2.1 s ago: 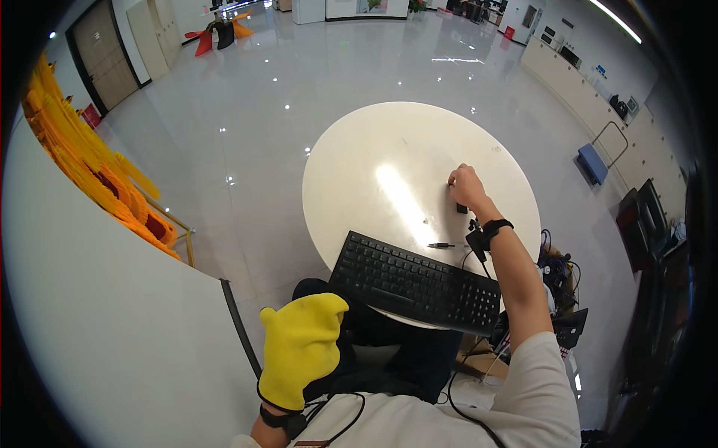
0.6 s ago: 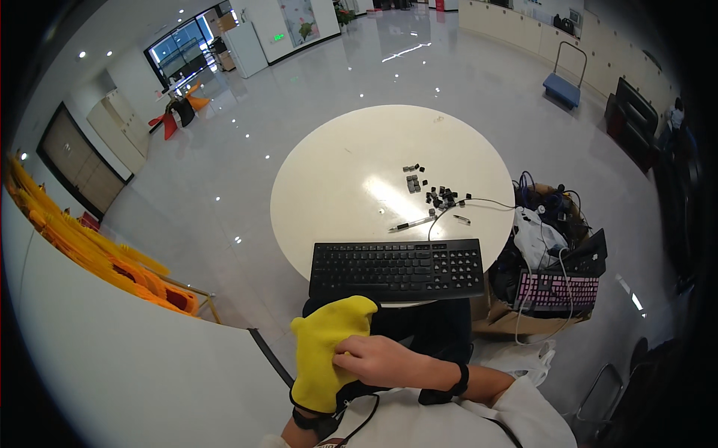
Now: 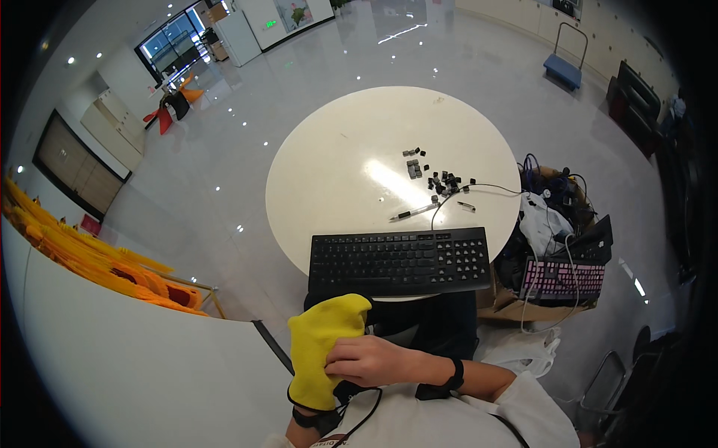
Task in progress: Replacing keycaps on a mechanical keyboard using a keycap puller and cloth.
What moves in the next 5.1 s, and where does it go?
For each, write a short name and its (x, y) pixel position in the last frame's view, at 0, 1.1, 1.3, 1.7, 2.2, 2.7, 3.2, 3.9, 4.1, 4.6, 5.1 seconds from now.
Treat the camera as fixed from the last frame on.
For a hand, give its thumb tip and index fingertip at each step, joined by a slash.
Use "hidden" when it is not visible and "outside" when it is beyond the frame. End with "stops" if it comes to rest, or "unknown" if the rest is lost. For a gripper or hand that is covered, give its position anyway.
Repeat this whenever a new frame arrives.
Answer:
small black keycap: hidden hidden hidden (336, 339) hidden hidden hidden (326, 366) (329, 372) (330, 344) (331, 350)
left hand: (327, 337)/(343, 316) (340, 342)/(349, 322) (337, 345)/(345, 326) (344, 329)/(343, 301) (344, 340)/(351, 319) (329, 333)/(333, 311) (329, 334)/(331, 312) (332, 349)/(337, 329) (330, 340)/(333, 318) (328, 334)/(328, 311) (332, 329)/(330, 304)
right hand: (337, 376)/(329, 370) (333, 370)/(333, 365) (330, 372)/(332, 367) (341, 352)/(347, 348) (333, 373)/(340, 367) (337, 367)/(340, 362) (337, 362)/(339, 357) (333, 374)/(337, 368) (337, 380)/(341, 372) (334, 352)/(342, 348) (338, 354)/(332, 344)

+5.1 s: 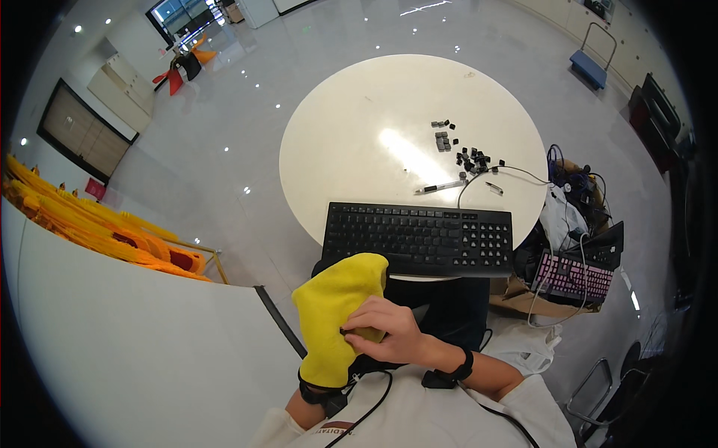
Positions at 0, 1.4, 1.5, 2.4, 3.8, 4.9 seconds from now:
small black keycap: (343, 332) (397, 293) (407, 287) (452, 218) (454, 218) hidden
left hand: (345, 308)/(345, 279) (381, 297)/(378, 276) (381, 298)/(378, 277) (377, 303)/(381, 291) (382, 310)/(386, 294) (347, 292)/(352, 277)
right hand: (350, 336)/(345, 325) (400, 300)/(400, 294) (410, 290)/(410, 284) (457, 220)/(455, 215) (461, 221)/(456, 218) (446, 126)/(438, 120)

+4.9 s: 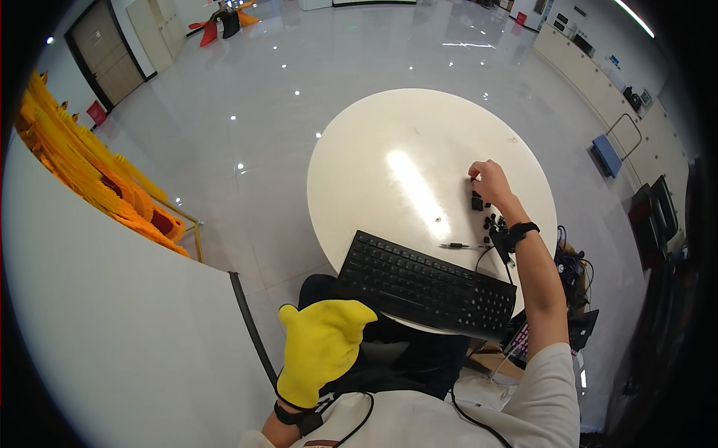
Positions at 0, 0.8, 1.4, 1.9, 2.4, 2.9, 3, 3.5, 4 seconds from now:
small black keycap: (472, 179) (438, 255) (376, 356) (368, 358) (366, 358) (364, 357) (364, 358) (369, 353) (359, 371)
left hand: (356, 329)/(362, 313) (362, 345)/(377, 318) (399, 356)/(393, 313) (391, 355)/(391, 312) (358, 337)/(379, 309) (350, 334)/(376, 309) (354, 334)/(376, 308) (354, 331)/(373, 303) (365, 342)/(371, 308)
right hand: (476, 182)/(471, 174) (415, 324)/(409, 321) (380, 360)/(381, 356) (374, 361)/(374, 356) (373, 362)/(374, 357) (369, 362)/(372, 356) (368, 362)/(371, 356) (375, 358)/(375, 353) (363, 376)/(363, 371)

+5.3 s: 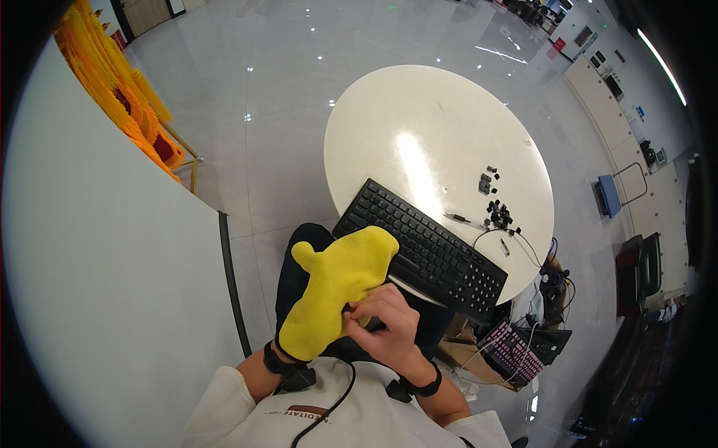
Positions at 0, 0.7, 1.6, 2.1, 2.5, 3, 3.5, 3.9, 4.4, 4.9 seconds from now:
small black keycap: (347, 308) (353, 304) (350, 309) (352, 310) (353, 310) (355, 311) (348, 309) (350, 309) (386, 301) (470, 254)
left hand: (373, 294)/(371, 252) (373, 297)/(376, 260) (361, 281)/(368, 251) (366, 295)/(363, 253) (370, 305)/(368, 256) (375, 301)/(378, 261) (353, 285)/(359, 256) (360, 287)/(362, 255) (377, 290)/(386, 259) (344, 276)/(347, 249)
right hand: (348, 316)/(354, 315) (355, 308)/(363, 305) (353, 314)/(359, 309) (357, 314)/(378, 318) (354, 321)/(379, 326) (357, 317)/(379, 318) (351, 318)/(355, 308) (353, 318)/(357, 311) (390, 304)/(394, 299) (471, 258)/(473, 252)

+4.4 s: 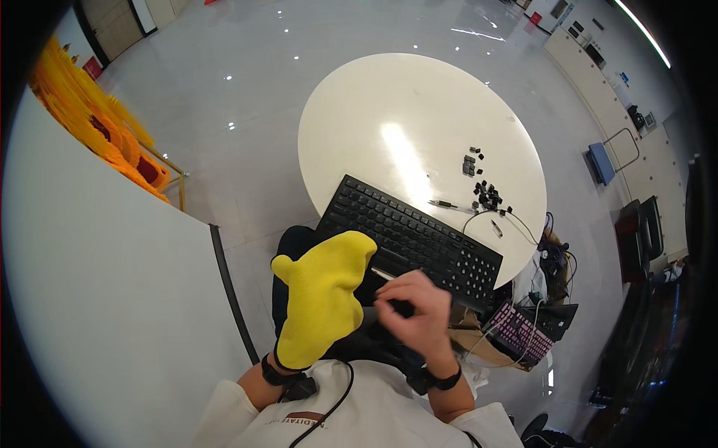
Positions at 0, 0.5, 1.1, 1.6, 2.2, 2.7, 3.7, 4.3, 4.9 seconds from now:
small black keycap: (376, 298) (461, 239) (459, 239) (458, 239) (455, 242) (456, 240) hidden hidden hidden
small black keycap: (472, 149) (472, 149) (472, 149) (472, 149) (472, 149) (472, 149) (472, 149) (476, 139) (389, 356)
left hand: (365, 288)/(369, 255) (330, 278)/(330, 250) (333, 282)/(336, 250) (334, 281)/(333, 249) (336, 280)/(344, 254) (334, 283)/(345, 257) (306, 277)/(320, 255) (320, 276)/(315, 255) (372, 322)/(385, 298)
right hand: (380, 301)/(383, 296) (462, 244)/(463, 237) (461, 243)/(461, 238) (462, 243)/(461, 239) (457, 247)/(458, 243) (458, 245)/(459, 242) (480, 156)/(476, 146) (477, 149)/(476, 141) (388, 342)/(386, 332)

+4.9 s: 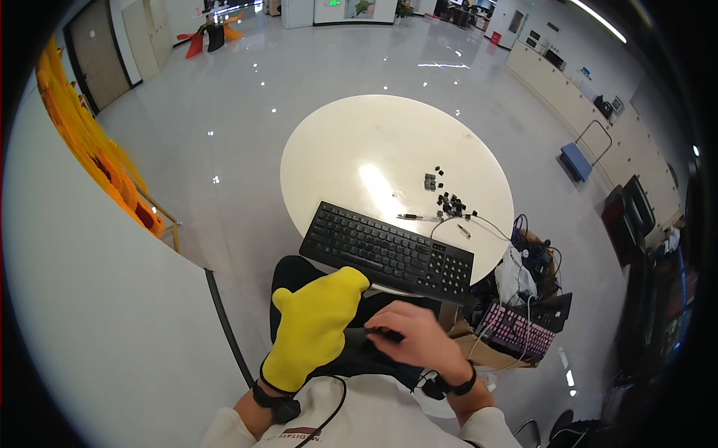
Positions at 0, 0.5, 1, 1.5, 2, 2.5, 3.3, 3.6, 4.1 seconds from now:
left hand: (354, 315)/(361, 289) (342, 345)/(351, 321) (357, 351)/(362, 324) (374, 358)/(382, 324) (365, 345)/(368, 312) (351, 326)/(348, 326) (339, 321)/(336, 309) (336, 324)/(333, 306) (335, 334)/(334, 309)
right hand: (372, 334)/(369, 324) (340, 370)/(334, 359) (343, 368)/(338, 361) (346, 363)/(351, 356) (336, 348)/(343, 344) (330, 344)/(340, 337) (315, 331)/(330, 327) (313, 340)/(326, 337) (321, 318)/(337, 319)

